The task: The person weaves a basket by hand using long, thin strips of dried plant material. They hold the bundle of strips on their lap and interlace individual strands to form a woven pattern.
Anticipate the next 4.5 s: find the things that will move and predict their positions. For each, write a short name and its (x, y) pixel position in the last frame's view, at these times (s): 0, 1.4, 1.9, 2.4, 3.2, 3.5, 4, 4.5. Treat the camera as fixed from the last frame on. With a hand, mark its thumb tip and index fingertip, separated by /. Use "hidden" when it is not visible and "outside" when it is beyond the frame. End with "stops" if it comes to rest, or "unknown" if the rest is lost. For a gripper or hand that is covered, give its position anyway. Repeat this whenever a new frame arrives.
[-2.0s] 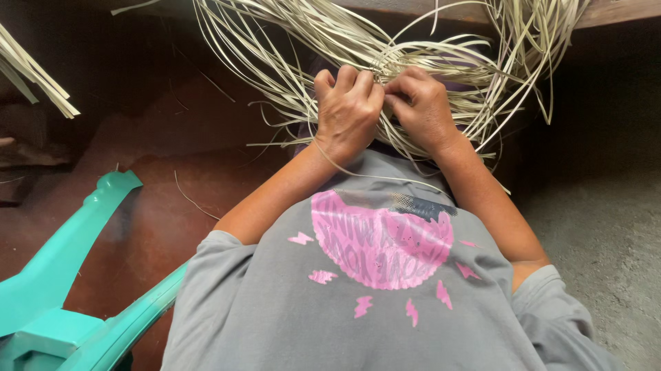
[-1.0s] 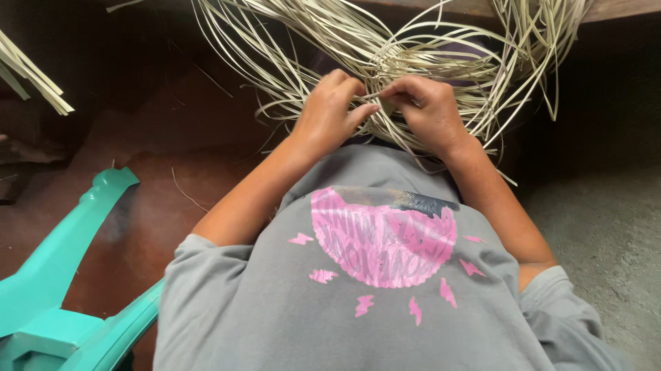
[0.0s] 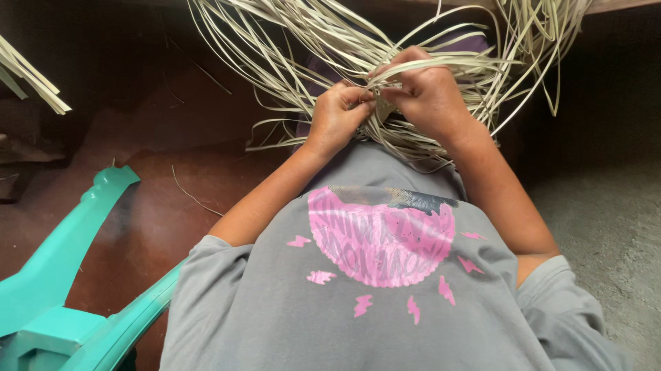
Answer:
left hand: (372, 104)/(375, 98) (369, 104)/(370, 109) (377, 99)/(371, 103) (358, 106)/(357, 102) (369, 115)/(371, 111) (371, 115)/(373, 113) (374, 117)/(373, 113) (370, 114)/(366, 113)
right hand: (383, 92)/(373, 80) (377, 90)/(390, 83) (470, 127)/(478, 113) unknown

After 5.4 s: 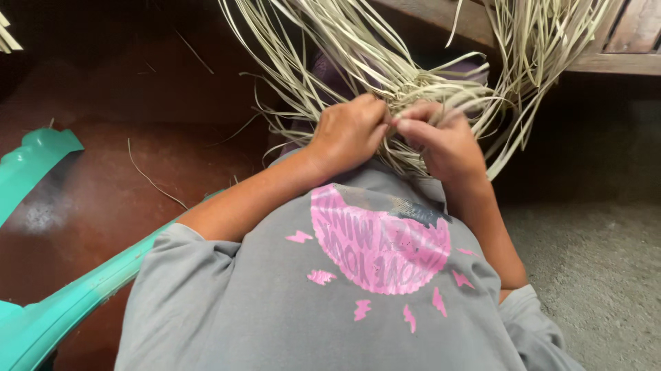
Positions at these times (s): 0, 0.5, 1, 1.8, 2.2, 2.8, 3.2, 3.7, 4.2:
partly woven basket with long loose strips: (407, 93) (403, 93) (402, 97) (405, 99) (405, 97) (393, 94) (396, 97) (400, 93) (404, 94)
left hand: (386, 128)/(380, 124) (390, 121)/(380, 122) (390, 119)/(379, 121) (389, 120)/(391, 117) (389, 126)/(388, 120) (375, 113)/(371, 119) (386, 109)/(365, 120) (388, 118)/(378, 123) (390, 113)/(374, 123)
right hand: (401, 128)/(404, 119) (390, 114)/(396, 111) (404, 133)/(407, 131) (391, 136)/(389, 136) (397, 116)/(393, 111) (532, 83)/(578, 89) (404, 124)/(405, 134) (413, 103)/(416, 123) (402, 136)/(411, 144)

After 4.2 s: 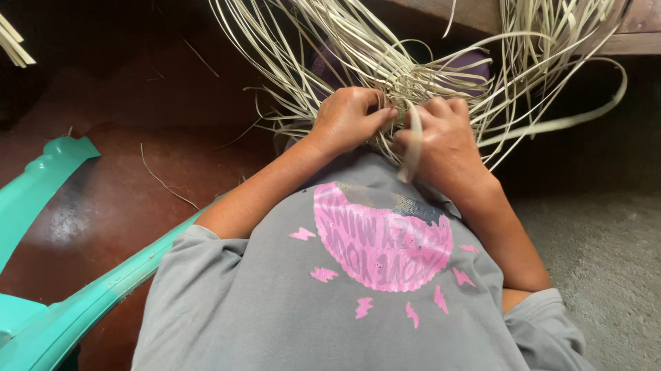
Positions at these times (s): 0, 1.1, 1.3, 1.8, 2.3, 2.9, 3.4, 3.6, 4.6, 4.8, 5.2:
partly woven basket with long loose strips: (403, 91) (403, 98) (397, 99) (400, 91) (398, 88) (409, 95) (394, 88) (399, 85) (325, 69) (312, 77) (321, 77)
left hand: (391, 110)/(375, 120) outside (372, 85)/(357, 83) (391, 104)/(383, 99) (393, 107)/(394, 103) (387, 64)/(388, 64) (376, 104)/(375, 108) (382, 96)/(377, 107) (303, 56)/(290, 69) (269, 68)/(264, 74) (161, 41)/(171, 3)
right hand: (402, 133)/(411, 141) (403, 150)/(403, 154) (398, 149)/(400, 152) (446, 130)/(448, 126) (398, 103)/(395, 98) (326, 198)/(314, 177) (393, 106)/(399, 106) (392, 103)/(396, 102) (315, 70)/(317, 61) (321, 74)/(321, 73) (338, 80)/(327, 62)

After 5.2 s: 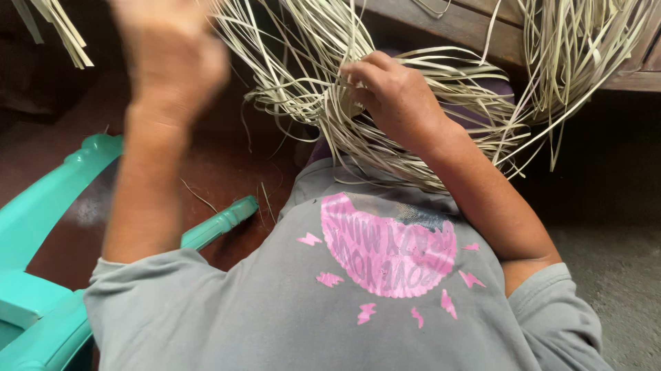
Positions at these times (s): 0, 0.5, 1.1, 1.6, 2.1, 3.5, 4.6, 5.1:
partly woven basket with long loose strips: (343, 89) (349, 89) (330, 27) (420, 79) (422, 93) (431, 107) stops
left hand: (201, 48)/(214, 16) (336, 94)/(326, 98) (324, 11)/(310, 20) (407, 86)/(402, 82) (398, 108)/(400, 108) (412, 142)/(412, 137) (411, 132)/(403, 136) (412, 128)/(404, 128)
right hand: (358, 92)/(350, 74) (414, 110)/(413, 73) (395, 186)/(405, 124) (589, 177)/(642, 124) (403, 128)/(411, 128) (397, 169)/(400, 165) (416, 141)/(416, 137) (414, 174)/(426, 151)

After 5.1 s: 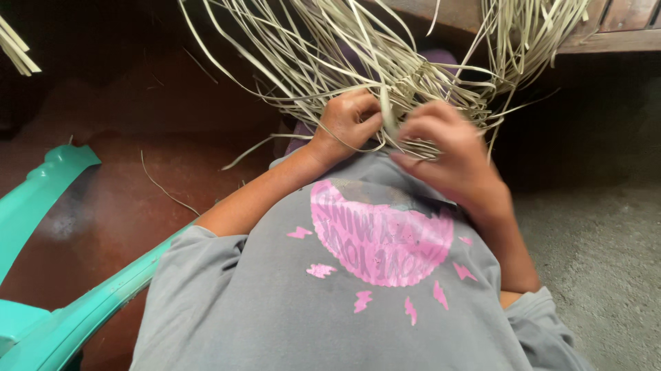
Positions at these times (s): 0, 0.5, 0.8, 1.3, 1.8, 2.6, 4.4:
left hand: (388, 114)/(380, 114) (384, 117)/(386, 112) (387, 117)/(385, 111) (383, 118)/(380, 117) (390, 117)/(385, 121) (390, 116)/(383, 119) (390, 91)/(377, 95)
right hand: (394, 160)/(403, 136) (390, 101)/(396, 97) (390, 152)/(392, 150) (389, 140)/(399, 137) (404, 118)/(399, 119) (383, 153)/(388, 143) (537, 36)/(591, 37)

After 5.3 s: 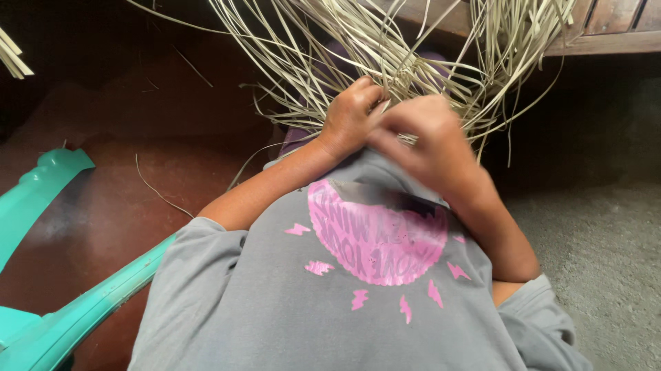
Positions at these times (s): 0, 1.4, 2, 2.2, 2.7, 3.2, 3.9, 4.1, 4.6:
partly woven basket with long loose strips: (398, 80) (387, 74) (373, 79) (374, 78) (368, 82) (373, 74) (377, 84) stops
left hand: (389, 104)/(382, 104) (371, 75)/(371, 85) (359, 83)/(343, 86) (355, 98)/(356, 101) (355, 97)/(352, 102) (370, 84)/(370, 90) (61, 8)/outside (321, 61)/(321, 50) (372, 115)/(372, 110)
right hand: (368, 136)/(375, 136) (386, 84)/(386, 85) (372, 92)/(370, 92) (382, 96)/(374, 92) (376, 95)/(377, 90) (378, 93)/(376, 93) (371, 99)/(367, 95) (379, 94)/(376, 83) (365, 94)/(372, 90)

